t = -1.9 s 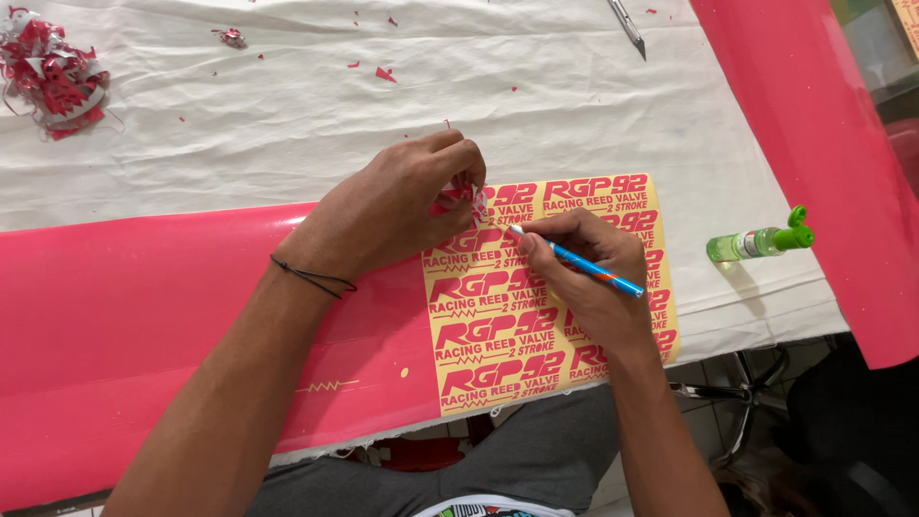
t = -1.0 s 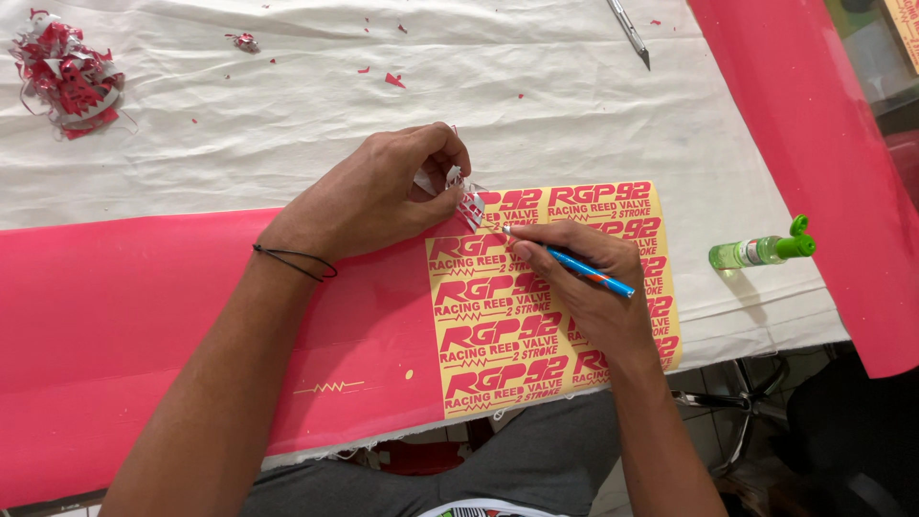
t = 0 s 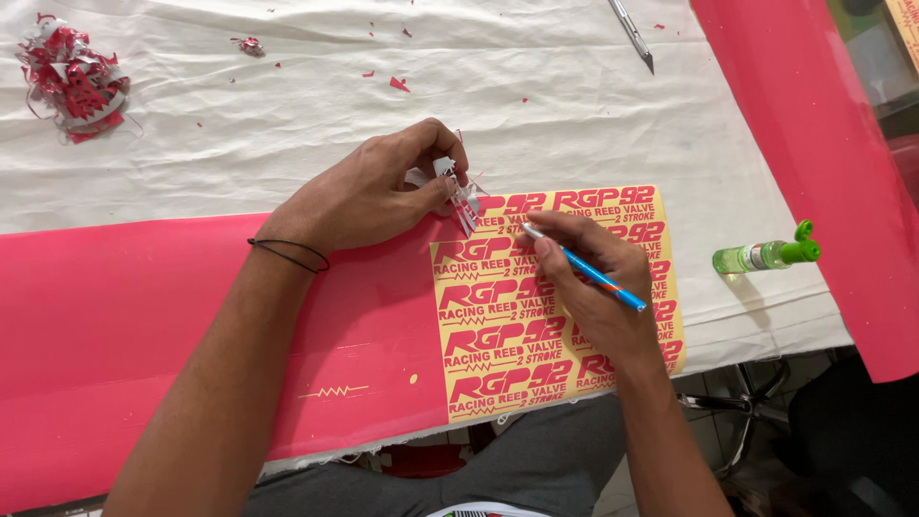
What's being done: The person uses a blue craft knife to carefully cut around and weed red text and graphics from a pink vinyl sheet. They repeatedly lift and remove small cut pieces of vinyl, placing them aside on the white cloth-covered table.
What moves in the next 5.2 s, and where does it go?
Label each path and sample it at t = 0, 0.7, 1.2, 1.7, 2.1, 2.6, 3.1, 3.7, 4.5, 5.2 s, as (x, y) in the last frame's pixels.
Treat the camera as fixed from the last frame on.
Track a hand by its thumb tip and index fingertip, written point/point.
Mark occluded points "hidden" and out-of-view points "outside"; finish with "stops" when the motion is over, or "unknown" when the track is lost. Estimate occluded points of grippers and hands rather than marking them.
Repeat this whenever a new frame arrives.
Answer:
blue craft knife: (580, 264) (545, 267) (557, 246) (554, 244) (557, 247) (558, 249) (555, 249) (564, 248) (551, 248) (557, 256)
left hand: (450, 181)/(459, 179) (424, 189)/(458, 173) (445, 199)/(456, 183) (440, 198)/(453, 189) (444, 202)/(451, 190) (446, 202)/(456, 193) (449, 202)/(459, 196) (440, 214)/(464, 202) (437, 210)/(459, 203) (435, 210)/(457, 208)
right hand: (539, 244)/(530, 221) (504, 241)/(494, 218) (517, 221)/(508, 216) (515, 221)/(506, 209) (519, 221)/(510, 216) (518, 222)/(508, 218) (513, 227)/(505, 217) (522, 222)/(511, 216) (508, 229)/(498, 214) (514, 235)/(505, 233)

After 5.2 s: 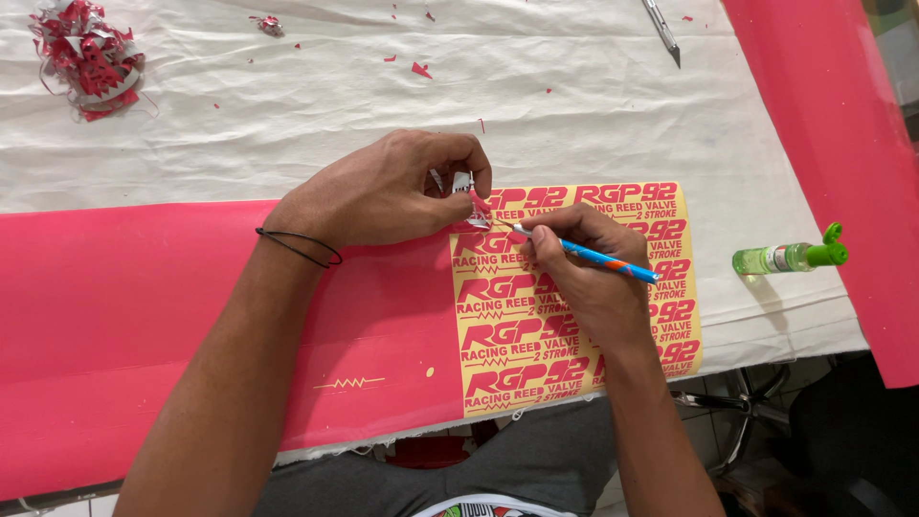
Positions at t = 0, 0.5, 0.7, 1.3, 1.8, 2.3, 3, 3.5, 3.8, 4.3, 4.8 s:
blue craft knife: (580, 251) (578, 252) (574, 250) (565, 249) (567, 249) (566, 249) (561, 253) (556, 253) stops
peeled strip of red and white vinyl: (467, 194) (464, 194) (461, 192) (458, 193) (454, 197) (445, 185) (437, 185) (431, 184) stops
left hand: (458, 200)/(480, 198) (456, 200)/(475, 205) (452, 193)/(472, 203) (455, 187)/(459, 205) (450, 180)/(436, 209) (492, 185)/(438, 202) (435, 195)/(429, 194) (433, 198)/(427, 188) (431, 193)/(428, 181) (427, 195)/(429, 185) (416, 204)/(426, 187)
right hand: (536, 229)/(527, 226) (534, 229)/(525, 224) (529, 229)/(521, 217) (519, 235)/(513, 217) (521, 233)/(518, 215) (521, 233)/(515, 215) (516, 239)/(508, 226) (511, 243)/(504, 224) (518, 236)/(506, 221) (513, 243)/(505, 224) (511, 249)/(503, 228)

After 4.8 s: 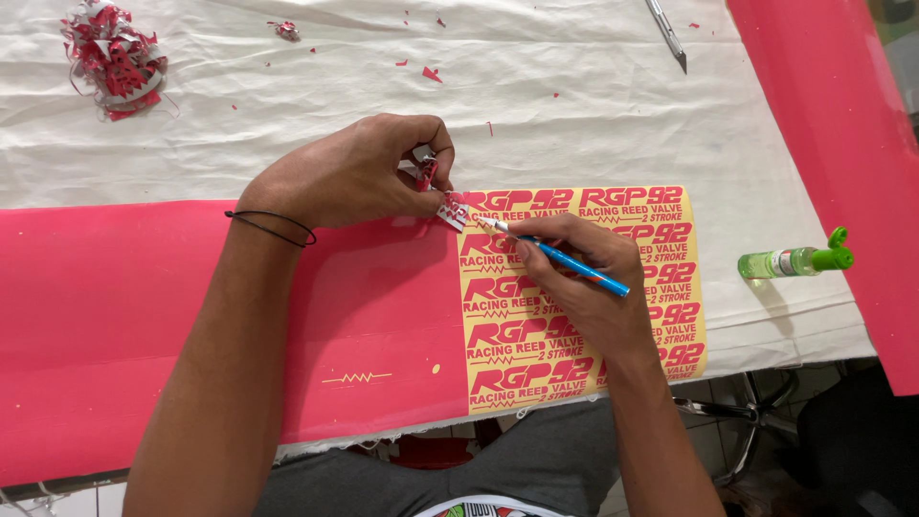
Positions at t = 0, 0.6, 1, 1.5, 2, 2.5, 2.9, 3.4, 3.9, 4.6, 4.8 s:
blue craft knife: (557, 257) (553, 257) (555, 256) (550, 254) (614, 218) (468, 64) (464, 103) (445, 118) (453, 126) stops
peeled strip of red and white vinyl: (434, 184) (431, 186) (423, 184) (433, 177) (395, 61) outside outside outside (90, 24) (83, 19) hidden
left hand: (426, 204)/(435, 188) (423, 197)/(436, 192) (419, 196)/(429, 191) (425, 153)/(430, 181) (390, 33)/(381, 49) outside outside outside outside/(71, 16) outside/(63, 19) (40, 0)/(52, 17)
right hand: (517, 250)/(510, 229) (512, 251)/(505, 231) (514, 250)/(508, 227) (510, 251)/(503, 223) (573, 195)/(559, 178) (440, 23)/outside (447, 89)/(438, 66) (430, 106)/(420, 85) (431, 113)/(430, 95) stops

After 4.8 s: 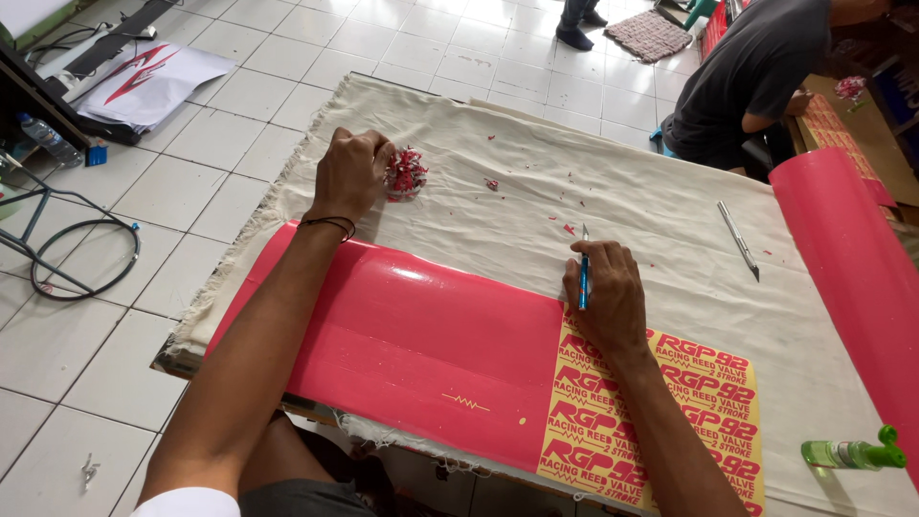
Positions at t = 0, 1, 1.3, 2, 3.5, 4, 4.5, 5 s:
blue craft knife: (583, 270) (566, 275) (640, 285) outside outside (599, 278) (624, 278) outside
pink vinyl sheet with RGP92 decals: (444, 356) (444, 356) (444, 356) (444, 356) (475, 357) (466, 358) stops
small green flip-cap bottle: (849, 454) (849, 454) (849, 454) (849, 454) outside (566, 270) (545, 267) (545, 267)
left hand: (389, 147)/(386, 153) (525, 372)/(528, 351) (526, 376)/(529, 353) (533, 376)/(530, 347) (655, 478)/(671, 433) (482, 405)/(489, 352) (479, 401)/(491, 357) (473, 384)/(495, 360)
right hand: (574, 260)/(574, 249) (551, 273)/(553, 256) (630, 282)/(633, 268) outside outside (567, 256)/(584, 262) (579, 265)/(595, 272) (507, 505)/(491, 431)

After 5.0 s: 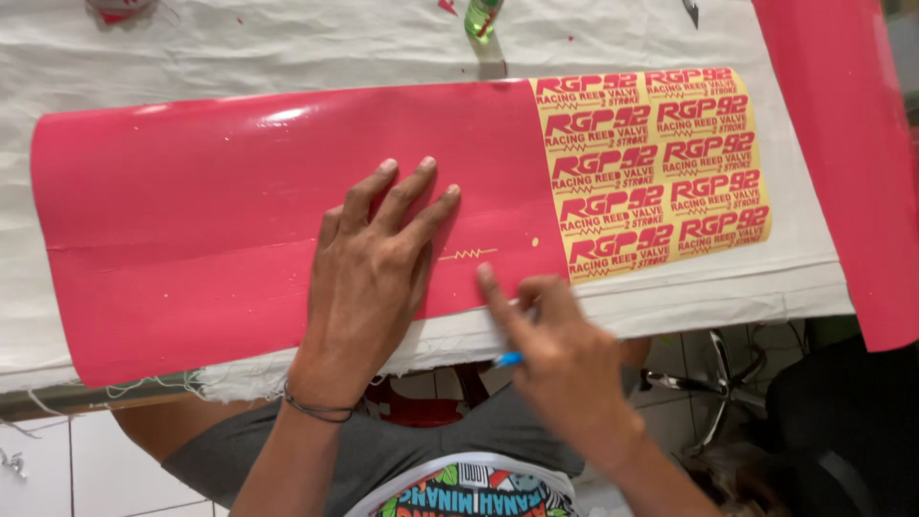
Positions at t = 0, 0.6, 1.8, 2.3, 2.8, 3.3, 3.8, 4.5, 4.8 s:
blue craft knife: (520, 356) (574, 326) (527, 376) (529, 381) (534, 365) (525, 265) (540, 335) (516, 341) (497, 288)
left hand: (442, 231)/(456, 190) (438, 228)/(455, 189) (441, 231)/(455, 188) (442, 231)/(456, 189) (440, 232)/(454, 188) (437, 234)/(454, 190) (439, 232)/(453, 190) (438, 230)/(450, 189) (419, 237)/(449, 188)
right hand: (524, 329)/(483, 272) (572, 306)/(552, 245) (531, 374)/(506, 289) (540, 381)/(499, 297) (546, 353)/(494, 286) (512, 238)/(483, 196) (559, 320)/(508, 255) (536, 336)/(481, 261) (499, 270)/(461, 212)

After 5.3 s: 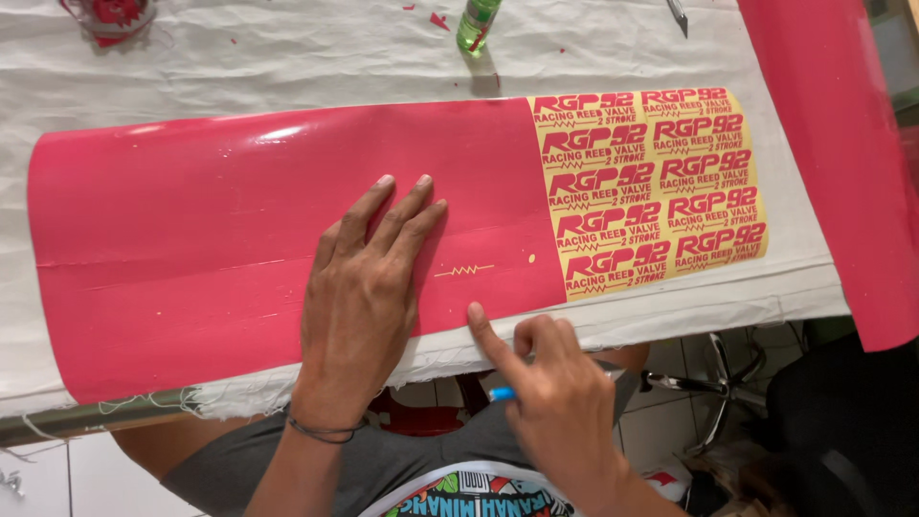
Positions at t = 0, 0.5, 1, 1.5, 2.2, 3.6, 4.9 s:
blue craft knife: (517, 391) (581, 382) (506, 354) (470, 403) (664, 425) (662, 286) (651, 290)
left hand: (415, 251)/(441, 202) (425, 248)/(444, 207) (433, 245)/(449, 207) (428, 247)/(447, 207) (418, 249)/(448, 207) (554, 268)/(548, 245) (552, 267)/(547, 244)
right hand: (538, 386)/(472, 307) (602, 385)/(547, 300) (516, 297)/(460, 273) (475, 342)/(419, 321) (651, 388)/(613, 321) (605, 260)/(599, 266) (594, 269)/(590, 265)

